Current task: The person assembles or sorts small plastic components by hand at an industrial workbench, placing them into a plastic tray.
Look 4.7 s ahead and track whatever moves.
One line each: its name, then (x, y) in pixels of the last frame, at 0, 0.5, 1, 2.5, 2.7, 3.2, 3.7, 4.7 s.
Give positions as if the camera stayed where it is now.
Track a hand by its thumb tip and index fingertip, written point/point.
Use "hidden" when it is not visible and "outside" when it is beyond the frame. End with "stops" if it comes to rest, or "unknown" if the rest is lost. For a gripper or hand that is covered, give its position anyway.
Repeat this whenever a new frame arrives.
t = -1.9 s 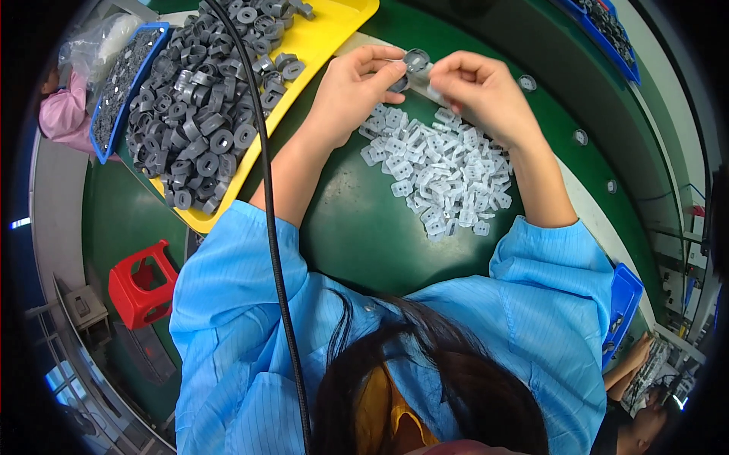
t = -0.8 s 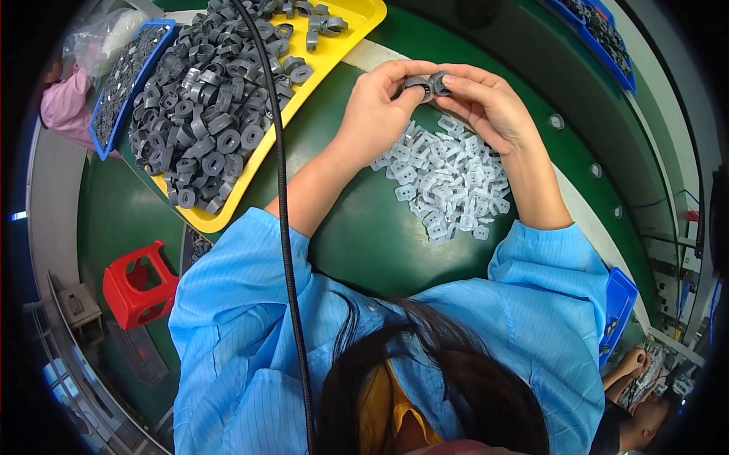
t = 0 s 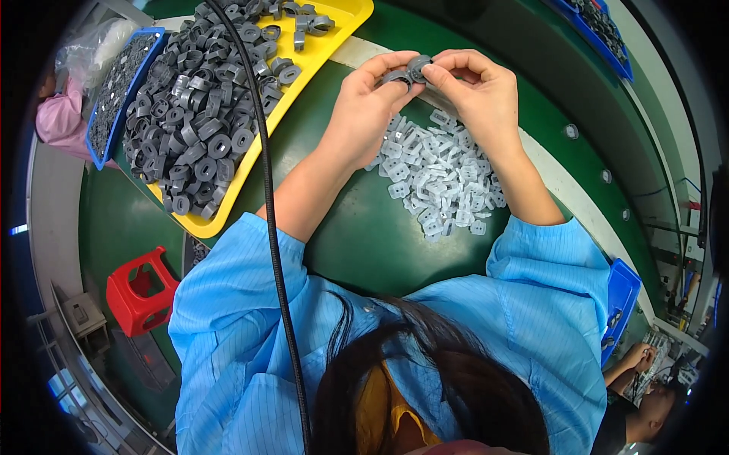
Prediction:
gray plastic ring housing: (419, 68) (427, 80) (422, 75) hidden (607, 190) stops
gray plastic ring housing: (396, 78) (400, 80) (394, 66) (410, 78) (409, 81) (427, 92) (428, 80) (583, 137)
white plastic insert: hidden hidden hidden (429, 72) (415, 82) (430, 92) hidden hidden
left hand: (406, 84)/(416, 59) (408, 84)/(414, 61) (397, 68)/(401, 53) (419, 96)/(410, 65) (424, 94)/(409, 69) (432, 104)/(432, 77) (427, 85)/(420, 77) (320, 27)/(313, 7)
right hand: (428, 71)/(433, 69) (432, 78)/(429, 72) (428, 84)/(428, 69) (433, 81)/(432, 80) (424, 88)/(429, 87) (431, 82)/(428, 78) (432, 91)/(436, 76) (461, 102)/(467, 100)

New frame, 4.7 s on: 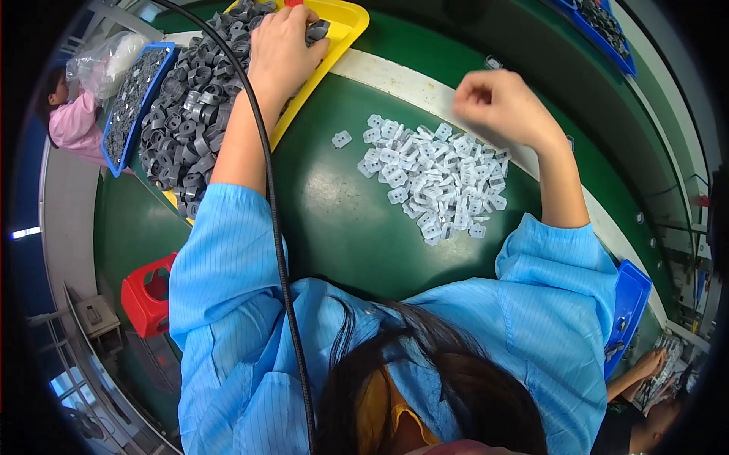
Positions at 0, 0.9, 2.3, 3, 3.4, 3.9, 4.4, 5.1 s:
gray plastic ring housing: hidden (407, 79) hidden (404, 58) stops
gray plastic ring housing: hidden (380, 89) (412, 80) (415, 93) (409, 95) (415, 98) (426, 90) (428, 92)
white plastic insert: hidden (428, 82) hidden (404, 56) stops
white plastic insert: hidden hidden (430, 70) (428, 89) (422, 94) (428, 97) (426, 91) hidden
left hand: (321, 40)/(313, 21) (403, 96)/(402, 69) (414, 102)/(414, 70) (420, 110)/(423, 79) (429, 108)/(418, 81) (423, 114)/(427, 86) (428, 106)/(425, 78) (424, 91)/(422, 86)
right hand: (459, 107)/(466, 105) (432, 85)/(435, 84) (433, 74)/(437, 75) (426, 92)/(426, 78) (428, 89)/(422, 82) (430, 104)/(430, 88) (433, 95)/(428, 79) (429, 95)/(421, 77)

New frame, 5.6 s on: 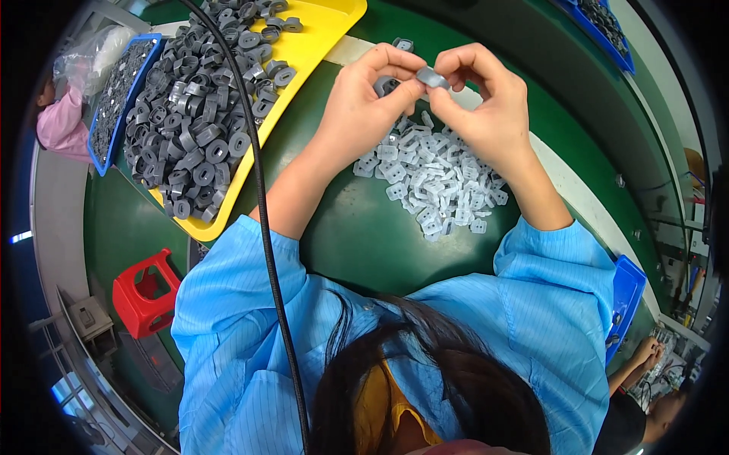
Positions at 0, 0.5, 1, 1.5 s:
gray plastic ring housing: (402, 47) (402, 47) (429, 35) (454, 46)
gray plastic ring housing: (432, 78) (496, 52) (517, 56) hidden
gray plastic ring housing: (386, 86) (352, 52) (355, 64) (392, 71)
left hand: (421, 85)/(420, 72) (369, 62)/(369, 38) (372, 59)/(377, 51) (391, 69)/(397, 55)
right hand: (431, 90)/(437, 70) (496, 53)/(505, 44) (427, 43)/(431, 40) (425, 106)/(429, 99)

